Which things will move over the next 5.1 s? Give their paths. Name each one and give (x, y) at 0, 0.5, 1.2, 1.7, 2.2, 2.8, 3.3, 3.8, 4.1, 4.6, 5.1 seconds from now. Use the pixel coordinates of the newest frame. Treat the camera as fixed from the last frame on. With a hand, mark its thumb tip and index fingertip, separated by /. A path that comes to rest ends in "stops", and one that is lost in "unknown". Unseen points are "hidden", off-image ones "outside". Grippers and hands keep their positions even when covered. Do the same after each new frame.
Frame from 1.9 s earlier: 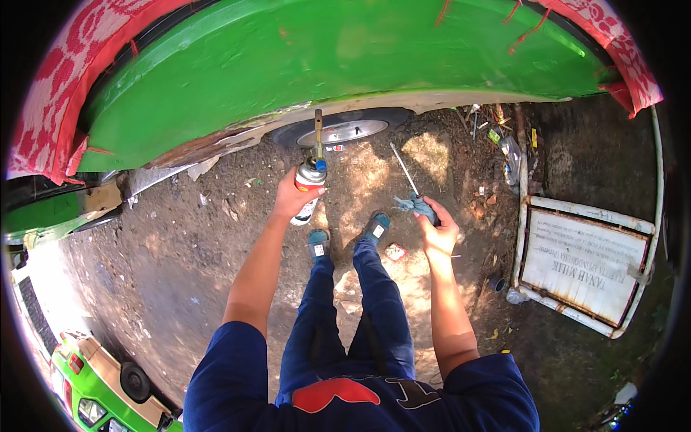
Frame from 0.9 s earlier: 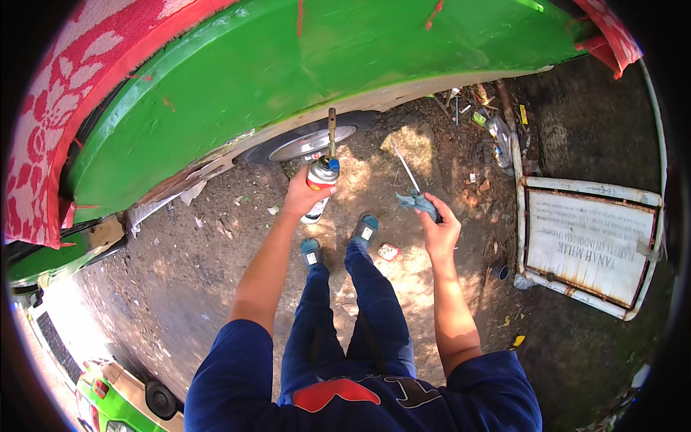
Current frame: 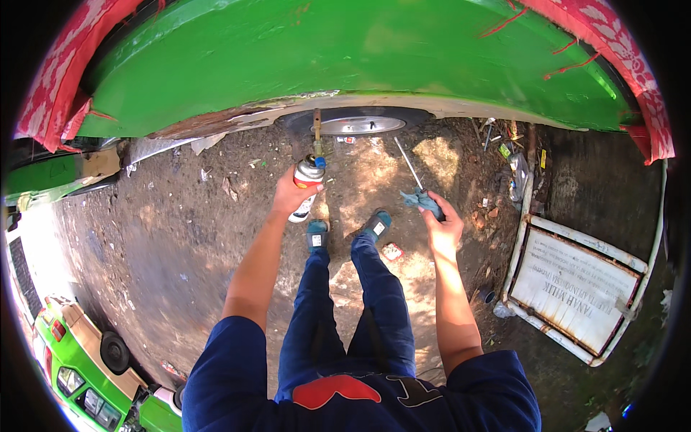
gas canister with blowtorch nozzle: (308, 176) (297, 201) (336, 254) (352, 265) (386, 276) (314, 294) (167, 297) (112, 288) (97, 263) (73, 210) (75, 157)
screwdriver with blue cloth-wrapped handle: (422, 194) (409, 213) (422, 252) (437, 255) (469, 255) (413, 263) (266, 252) (163, 234) (134, 197) (113, 150) (120, 144)
left hand: (322, 187)/(308, 170) (308, 214)/(291, 189) (347, 267)/(326, 210) (357, 272)/(337, 216) (386, 276)/(366, 228) (330, 291)/(289, 253) (195, 291)/(162, 262) (133, 281)/(115, 264) (114, 256)/(100, 247) (87, 206)/(79, 198) (88, 160)/(83, 150)
right hand: (424, 209)/(430, 193) (403, 224)/(409, 210) (378, 262)/(394, 250) (396, 264)/(404, 252) (433, 265)/(434, 257) (381, 281)/(388, 267) (250, 273)/(259, 254) (164, 256)/(166, 236) (138, 214)/(139, 198) (111, 162)/(120, 144) (115, 158)/(126, 143)

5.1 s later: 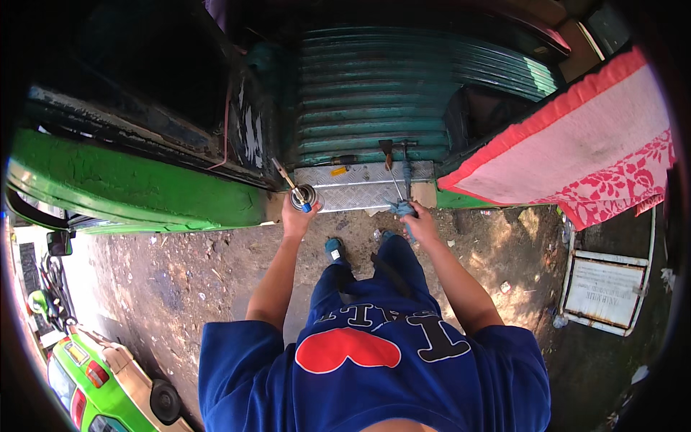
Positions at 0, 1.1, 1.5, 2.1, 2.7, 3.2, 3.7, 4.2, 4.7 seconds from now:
gas canister with blowtorch nozzle: (302, 197) (313, 174) stops
screwdriver with blue cloth-wrapped handle: (402, 204) (373, 172) (373, 172) (375, 174) (380, 181) (383, 191) (382, 198) (379, 199) (359, 194)
left hand: (319, 206)/(298, 189) (325, 183)/(310, 171) (325, 186)/(303, 169) (308, 210)/(297, 205) (359, 206)/(359, 203) (373, 187)/(373, 184) (377, 200)/(377, 202) (374, 199)/(373, 199) (355, 200)/(357, 188)
right hand: (403, 217)/(405, 204) (371, 182)/(377, 167) (371, 182)/(379, 168) (379, 182)/(386, 173) (397, 188)/(396, 179) (403, 184)/(401, 180) (398, 186)/(393, 183) (406, 181)/(408, 179) (411, 182)/(424, 176)

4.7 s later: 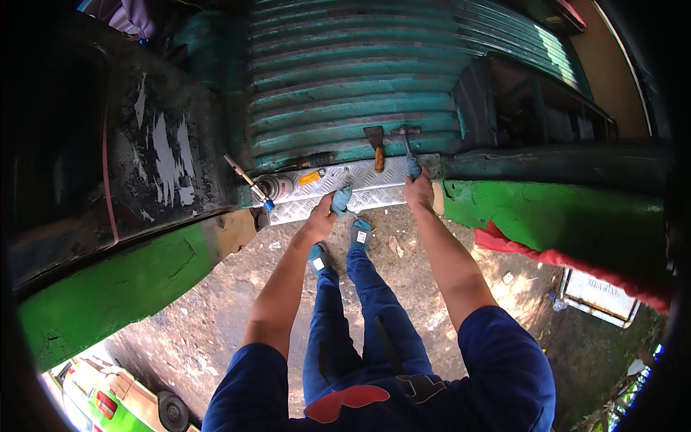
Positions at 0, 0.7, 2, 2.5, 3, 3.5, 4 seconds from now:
screwdriver with blue cloth-wrapped handle: (340, 202) (401, 276) (568, 254) (572, 237) (569, 231) stops
hammer with blue-wrapped handle: (411, 160) (501, 304) (588, 311) (596, 278) (600, 268) (598, 274) (598, 277)
left hand: (335, 210)/(337, 193) (405, 283)/(410, 272) (566, 258)/(572, 250) (571, 240)/(576, 233) (568, 235)/(572, 228) (571, 234)/(572, 225) (566, 231)/(573, 223)
right hand: (408, 177)/(424, 167) (481, 312)/(490, 300) (572, 314)/(573, 308) (583, 284)/(582, 278) (587, 276)/(586, 269) (585, 281)/(585, 273) (585, 284)/(584, 277)

